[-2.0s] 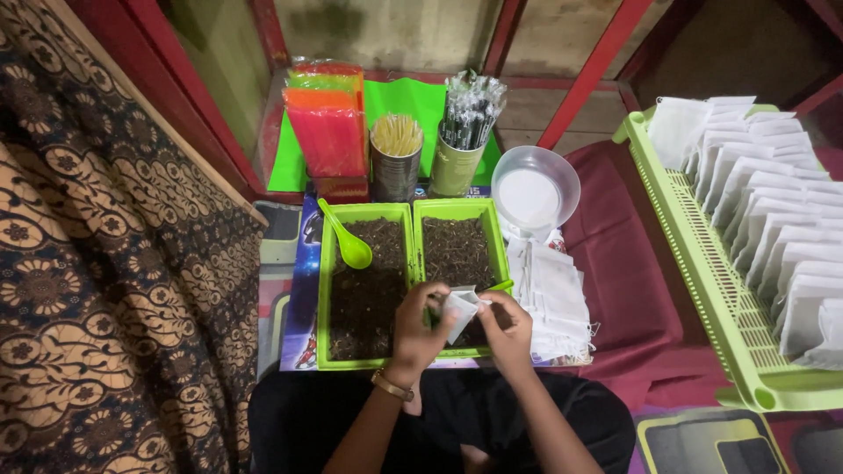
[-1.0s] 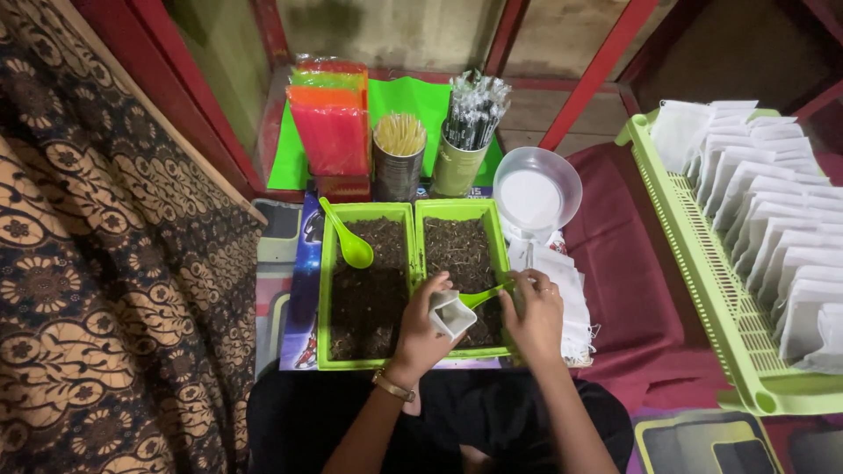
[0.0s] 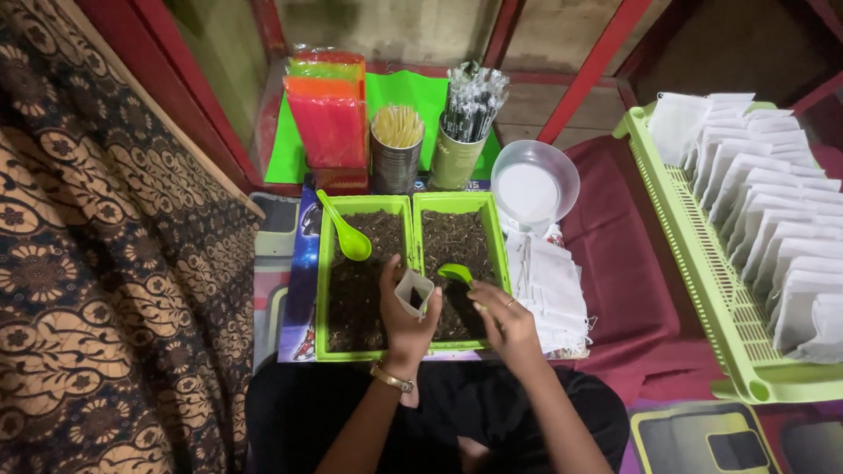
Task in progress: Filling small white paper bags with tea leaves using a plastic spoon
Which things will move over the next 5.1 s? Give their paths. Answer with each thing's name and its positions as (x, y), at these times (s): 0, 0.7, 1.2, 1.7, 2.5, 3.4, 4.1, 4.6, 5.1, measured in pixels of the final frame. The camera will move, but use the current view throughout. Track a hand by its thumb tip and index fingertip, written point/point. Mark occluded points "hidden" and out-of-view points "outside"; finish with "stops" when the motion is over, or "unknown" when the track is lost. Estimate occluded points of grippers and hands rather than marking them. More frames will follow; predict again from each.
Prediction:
small white paper tea bag: (415, 294) (420, 292) (436, 289) (440, 291) (444, 291) (471, 277) (467, 277) (466, 274) (452, 289)
green plastic spoon: (462, 276) (478, 298) (508, 282) (487, 281) (482, 286) (505, 280) stops
left hand: (443, 289)/(398, 258) (447, 290)/(408, 256) (445, 301)/(417, 255) (454, 300)/(426, 253) (434, 288)/(450, 275) (455, 294)/(450, 285) (458, 301)/(450, 287) (464, 301)/(454, 278) (448, 292)/(453, 270)
right hand: (477, 303)/(467, 298) (508, 297)/(497, 294) (564, 288)/(549, 283) (515, 315)/(512, 304) (510, 285)/(503, 281) (480, 290)/(474, 289) (470, 297)/(471, 297) (460, 306)/(467, 292) (469, 305)/(477, 284)

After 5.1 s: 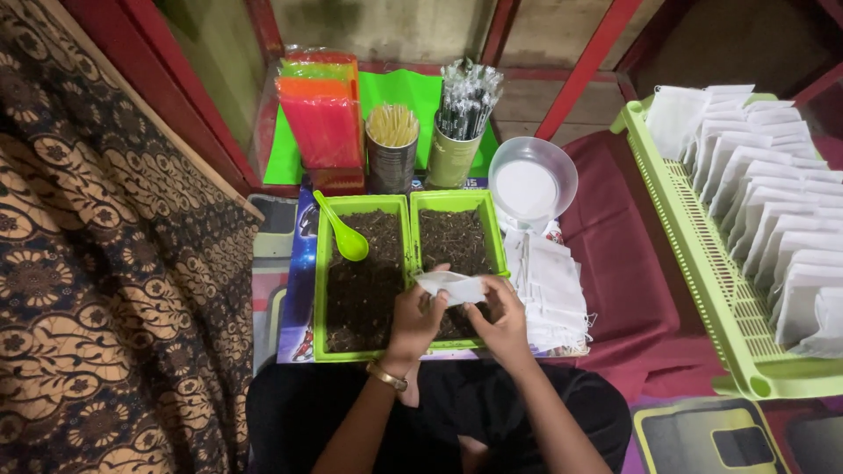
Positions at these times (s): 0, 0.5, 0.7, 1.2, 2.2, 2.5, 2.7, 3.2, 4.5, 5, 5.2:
small white paper tea bag: (450, 287) (460, 275) (450, 291) (463, 288) (458, 289) (468, 281) (476, 298) (468, 278) (463, 289) (464, 272) (464, 271)
left hand: (446, 290)/(451, 269) (450, 294)/(449, 304) (459, 292)/(455, 298) (462, 297)/(449, 313) (444, 288)/(440, 322) (463, 305)/(458, 305) (464, 313)/(464, 284) (454, 295)/(458, 295) (446, 289)/(440, 274) (462, 298)/(435, 259) (455, 296)/(432, 259)
right hand: (468, 303)/(476, 281) (465, 305)/(463, 301) (469, 301)/(463, 294) (469, 301)/(467, 302) (473, 301)/(469, 300) (481, 295)/(475, 297) (475, 298)/(471, 295) (471, 296)/(469, 301) (474, 299)/(474, 307) (473, 298)/(472, 298) (469, 302)/(472, 295)

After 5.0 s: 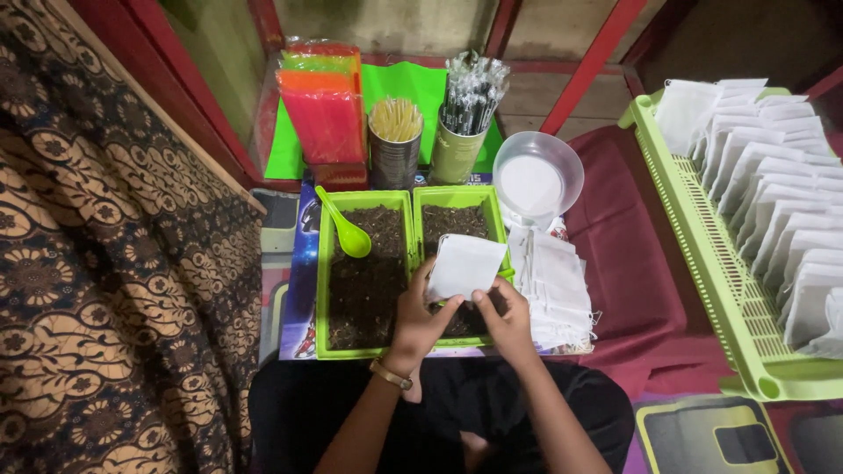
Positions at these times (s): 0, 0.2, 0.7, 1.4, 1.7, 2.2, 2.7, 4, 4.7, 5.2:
small white paper tea bag: (465, 267) (465, 266) (480, 255) (447, 268) (450, 262) (461, 261) (462, 267) (467, 287) (464, 291) (452, 303)
left hand: (463, 294)/(436, 254) (456, 291)/(433, 254) (445, 280)/(422, 259) (458, 283)/(445, 272) (453, 287)/(451, 273) (438, 277)/(434, 258) (473, 302)/(458, 268) (456, 296)/(455, 281) (449, 307)/(459, 269) (470, 309)/(458, 276)
right hand: (474, 293)/(473, 293) (470, 298)/(473, 291) (478, 290)/(482, 284) (477, 290)/(483, 267) (478, 287)/(480, 266) (478, 290)/(474, 284) (461, 303)/(457, 290) (478, 295)/(477, 294) (479, 313)/(474, 289) (468, 335)/(456, 321)

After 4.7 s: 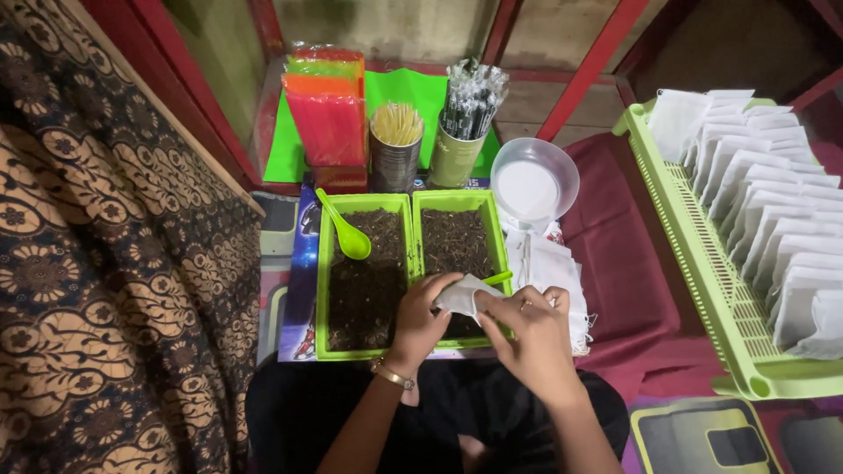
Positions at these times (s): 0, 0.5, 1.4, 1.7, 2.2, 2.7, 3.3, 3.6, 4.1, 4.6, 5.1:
small white paper tea bag: (465, 296) (453, 308) (423, 299) (423, 298) (427, 299) (435, 295) (446, 298) (446, 298) (448, 297) stops
green plastic spoon: (493, 279) (493, 279) (468, 286) (468, 295) (482, 298) (504, 294) (501, 309) (502, 307) (500, 304) (501, 310) (504, 312)
left hand: (450, 312)/(460, 274) (471, 314)/(459, 281) (450, 295)/(436, 272) (444, 290)/(431, 266) (448, 295)/(431, 265) (443, 294)/(432, 261) (451, 305)/(437, 266) stops
right hand: (480, 318)/(475, 294) (469, 340)/(458, 326) (495, 288)/(486, 282) (490, 299)/(479, 296) (512, 293)/(500, 294) (559, 289)/(544, 287) (545, 307)/(540, 299) (534, 310)/(535, 300) (522, 309)/(523, 303) (528, 309)/(529, 305) (536, 311)/(534, 308)

